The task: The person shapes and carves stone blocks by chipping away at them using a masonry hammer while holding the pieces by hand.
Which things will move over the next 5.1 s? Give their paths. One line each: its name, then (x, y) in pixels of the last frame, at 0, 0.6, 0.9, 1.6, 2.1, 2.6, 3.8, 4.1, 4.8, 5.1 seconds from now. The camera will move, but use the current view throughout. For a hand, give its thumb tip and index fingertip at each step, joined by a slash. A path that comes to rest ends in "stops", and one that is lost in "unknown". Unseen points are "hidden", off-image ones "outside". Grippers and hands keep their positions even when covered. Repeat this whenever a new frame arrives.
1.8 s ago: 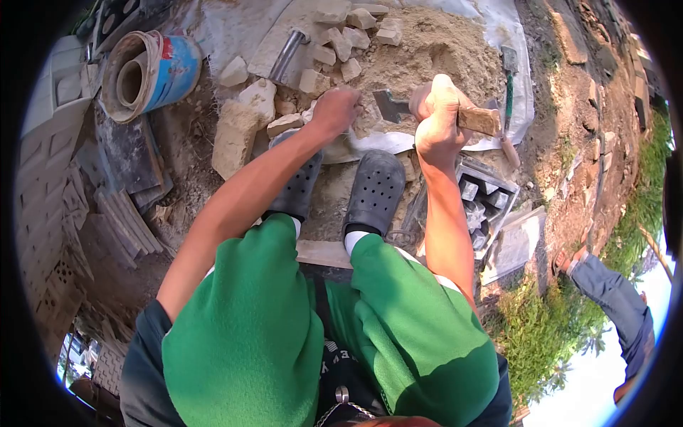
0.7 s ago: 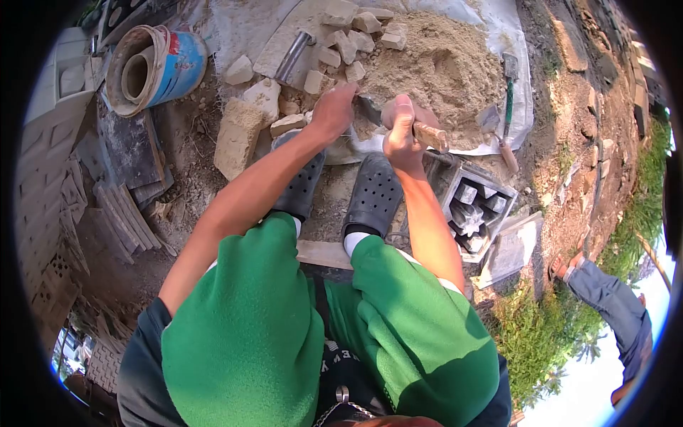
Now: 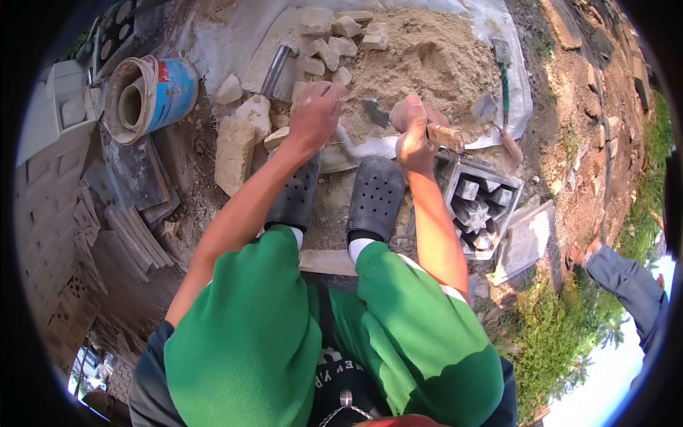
masonry hammer with wooden handle: (408, 123) (421, 122) (434, 132) (404, 127) (388, 123) (349, 89) (353, 103) (356, 106) (348, 105) (336, 99)
left hand: (335, 108)/(343, 89) (313, 104)/(317, 85) (330, 102)/(333, 83) (388, 130)/(396, 109) (401, 117)/(395, 114) (372, 68)/(365, 95) (377, 83)/(364, 107) (382, 87)/(366, 111) (374, 83)/(363, 110) (359, 75)/(352, 103)
right hand: (409, 99)/(408, 129) (418, 97)/(411, 124) (440, 116)/(433, 142) (401, 104)/(398, 117) (488, 75)/(493, 58) (476, 70)/(475, 58) (494, 79)/(497, 78) (480, 64)/(482, 65) (455, 65)/(471, 54) (427, 81)/(439, 61)

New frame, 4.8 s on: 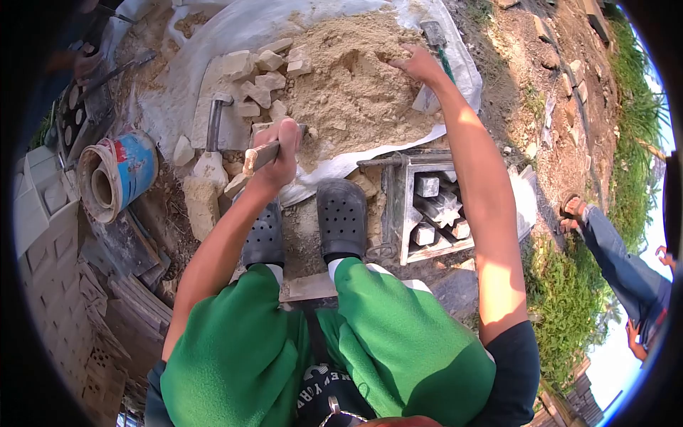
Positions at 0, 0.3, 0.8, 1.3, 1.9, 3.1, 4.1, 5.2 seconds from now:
masonry hammer with wooden handle: (273, 148) (261, 145) (255, 143) (282, 108) (316, 143) (330, 169) (334, 156) (326, 181)
left hand: (289, 121)/(291, 147) (273, 117)/(279, 143) (267, 116)/(275, 143) (298, 118)/(278, 93) (313, 164)/(301, 159) (302, 158)/(298, 155) (303, 161)/(298, 158) (302, 166)/(295, 163)
right hand: (385, 64)/(402, 46) (355, 92)/(365, 66) (337, 132)/(332, 125) (262, 179)/(266, 114) (315, 104)/(332, 145) (327, 157)/(344, 173) (335, 133)/(346, 158) (318, 163)/(337, 185)

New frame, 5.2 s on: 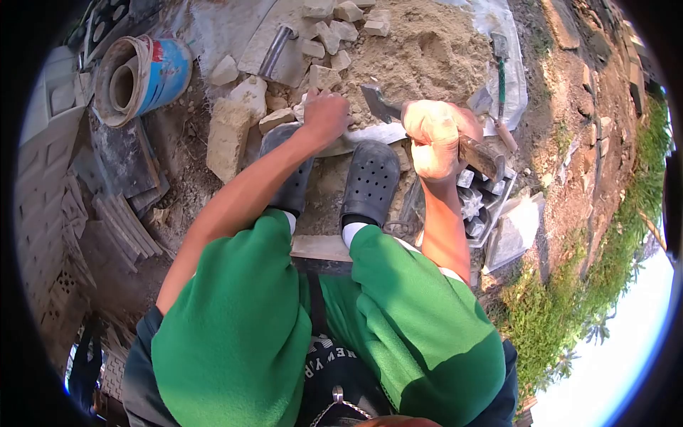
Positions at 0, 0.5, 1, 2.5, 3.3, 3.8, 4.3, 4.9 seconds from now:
masonry hammer with wooden handle: (427, 128) (419, 128) (395, 130) (468, 137) (409, 119) (409, 121) (409, 124) (441, 135)
left hand: (350, 120)/(342, 116) (349, 116)/(338, 114) (346, 121)/(337, 117) (358, 111)/(357, 101) (359, 107)/(352, 103) (356, 109)/(351, 98) (355, 105)/(353, 84) (354, 96)/(352, 92)
right hand: (432, 108)/(430, 137) (429, 112)/(417, 138) (395, 113)/(398, 138) (505, 119)/(488, 155) (415, 100)/(411, 127) (409, 101)/(410, 127) (404, 108)/(406, 133) (449, 113)/(439, 143)

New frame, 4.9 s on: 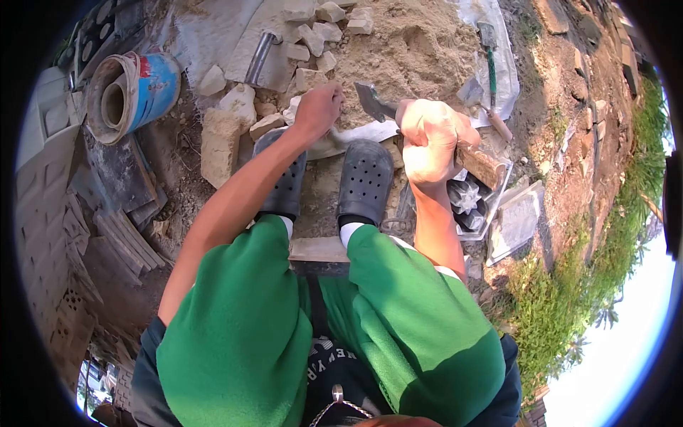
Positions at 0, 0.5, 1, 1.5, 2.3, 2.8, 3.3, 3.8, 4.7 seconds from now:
masonry hammer with wooden handle: (425, 130) (403, 120) (378, 114) (382, 108) (390, 123) (382, 117) (417, 124) (405, 112) (403, 107)
left hand: (341, 96)/(340, 92) (332, 99)/(328, 94) (330, 105)/(328, 98) (330, 103)/(328, 94) (335, 106)/(334, 98) (334, 106)/(332, 95) (344, 102)/(342, 102) (331, 103)/(333, 96) (340, 113)/(342, 106)
right hand: (430, 107)/(424, 139) (398, 94)/(399, 124) (374, 88)/(379, 116) (380, 80)/(382, 109) (388, 100)/(390, 129) (382, 92)/(385, 121) (434, 103)/(424, 131) (402, 80)/(403, 114) (412, 80)/(407, 111)

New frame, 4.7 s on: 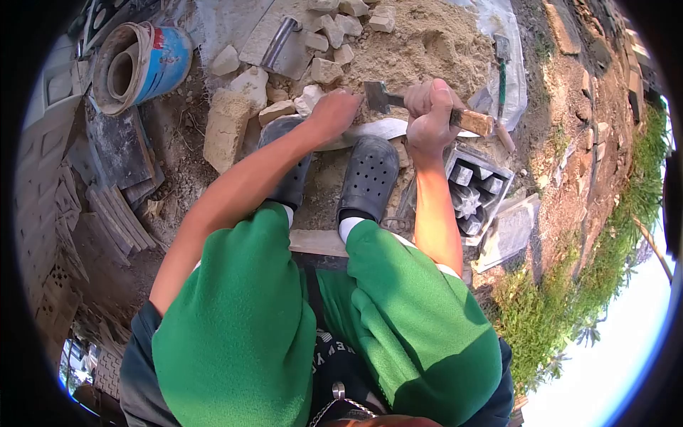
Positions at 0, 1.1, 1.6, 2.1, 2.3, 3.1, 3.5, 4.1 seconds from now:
masonry hammer with wooden handle: (425, 108) (421, 114) (433, 127) (442, 140) (449, 133) (397, 126) (410, 127) (401, 113)
left hand: (352, 107)/(355, 100) (347, 107)/(344, 97) (341, 103)/(343, 94) (366, 122)/(364, 114) (358, 108)/(358, 97) (344, 109)/(347, 96) (338, 102)/(344, 96) (339, 99)/(341, 94)
right hand: (437, 83)/(427, 112) (426, 89)/(418, 117) (440, 105)/(439, 136) (462, 123)/(447, 147) (471, 113)/(456, 138) (396, 103)/(395, 128) (413, 109)/(409, 132) (402, 89)/(402, 114)

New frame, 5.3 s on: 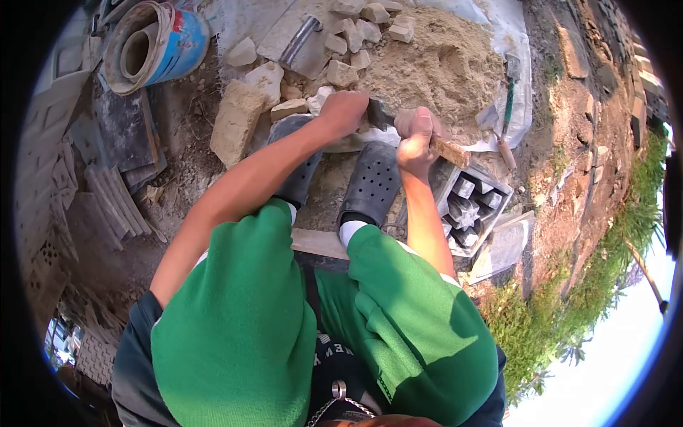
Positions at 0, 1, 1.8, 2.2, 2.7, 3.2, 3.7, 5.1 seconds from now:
masonry hammer with wooden handle: (414, 132) (491, 89) (472, 88) (435, 121) (428, 132) (445, 129) (527, 166) (550, 164)
left hand: (357, 113)/(359, 106) (372, 105)/(365, 99) (363, 111)/(363, 109) (358, 110)/(356, 101) (356, 108)/(355, 103) (372, 122)/(367, 107) (382, 103)/(377, 96) (441, 136)/(445, 135)
right hand: (425, 112)/(416, 136) (507, 54)/(492, 86) (484, 56)/(476, 86) (447, 100)/(435, 125) (434, 107)/(422, 134) (455, 107)/(443, 132) (556, 165)/(534, 182) (576, 168)/(553, 180)

